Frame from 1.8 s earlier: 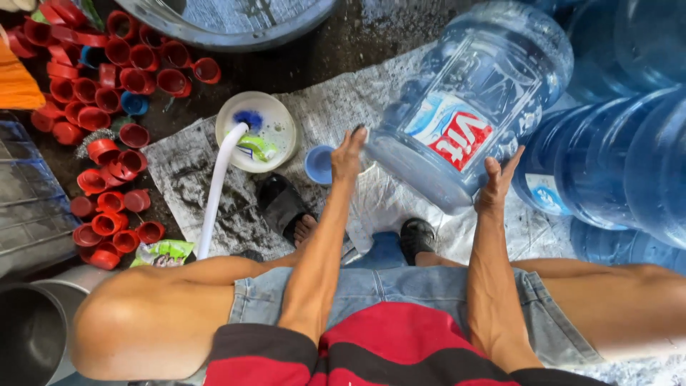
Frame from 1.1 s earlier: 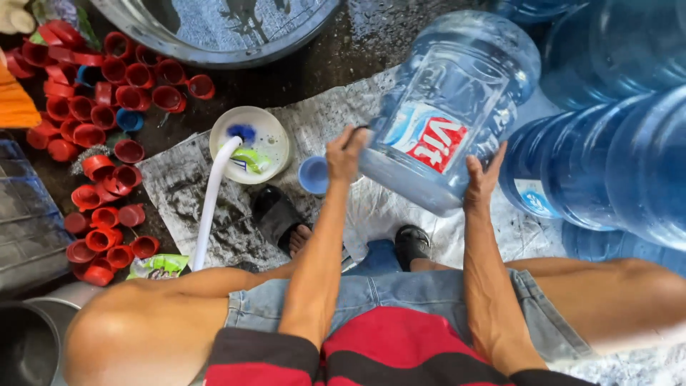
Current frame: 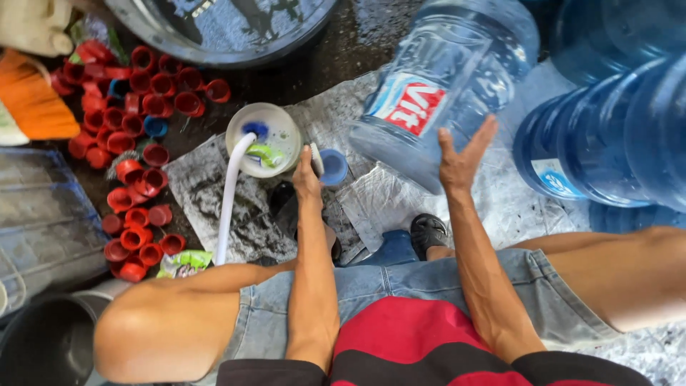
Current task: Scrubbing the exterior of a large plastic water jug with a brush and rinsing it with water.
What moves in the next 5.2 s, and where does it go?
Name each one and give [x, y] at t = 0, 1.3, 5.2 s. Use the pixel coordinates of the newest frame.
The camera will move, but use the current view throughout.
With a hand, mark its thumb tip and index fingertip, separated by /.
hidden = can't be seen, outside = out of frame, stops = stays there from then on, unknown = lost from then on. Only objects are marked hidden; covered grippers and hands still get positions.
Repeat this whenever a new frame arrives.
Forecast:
large clear blue water jug with Vit label: [445, 91] [445, 89] [455, 48]
small rectangular scrub brush: [316, 160] [337, 172] [325, 138]
small light blue plastic cup: [332, 167] [332, 167] [268, 7]
left hand: [307, 145]/[306, 155] [398, 129]/[351, 151] [278, 28]/[241, 15]
right hand: [436, 129]/[489, 114] [491, 119]/[487, 127] outside

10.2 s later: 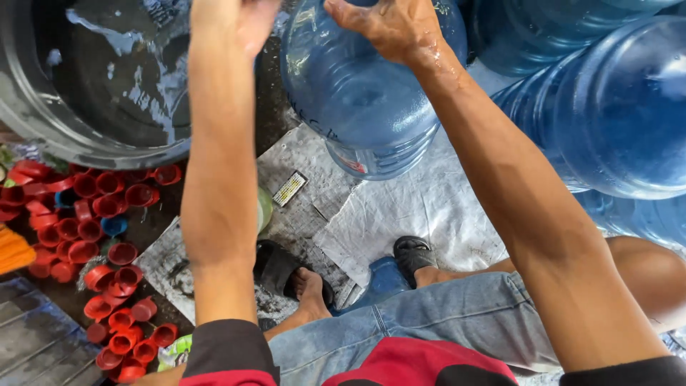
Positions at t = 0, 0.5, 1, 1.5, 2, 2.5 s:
large clear blue water jug with Vit label: hidden hidden hidden [419, 137] [393, 143] [362, 152]
small light blue plastic cup: hidden hidden [253, 125] [332, 219] [316, 234] [316, 234]

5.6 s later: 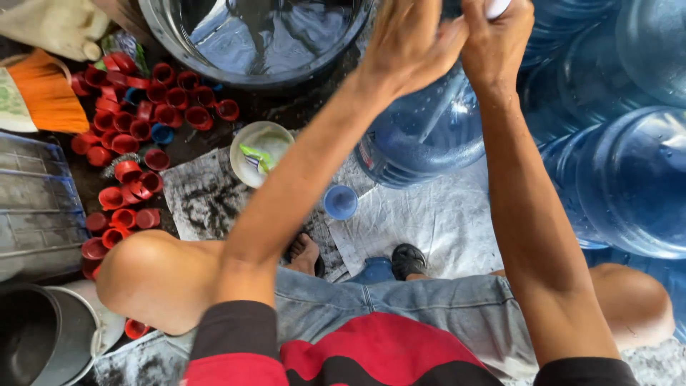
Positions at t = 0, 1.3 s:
left hand: [443, 53]/outside [475, 53]/[471, 35]

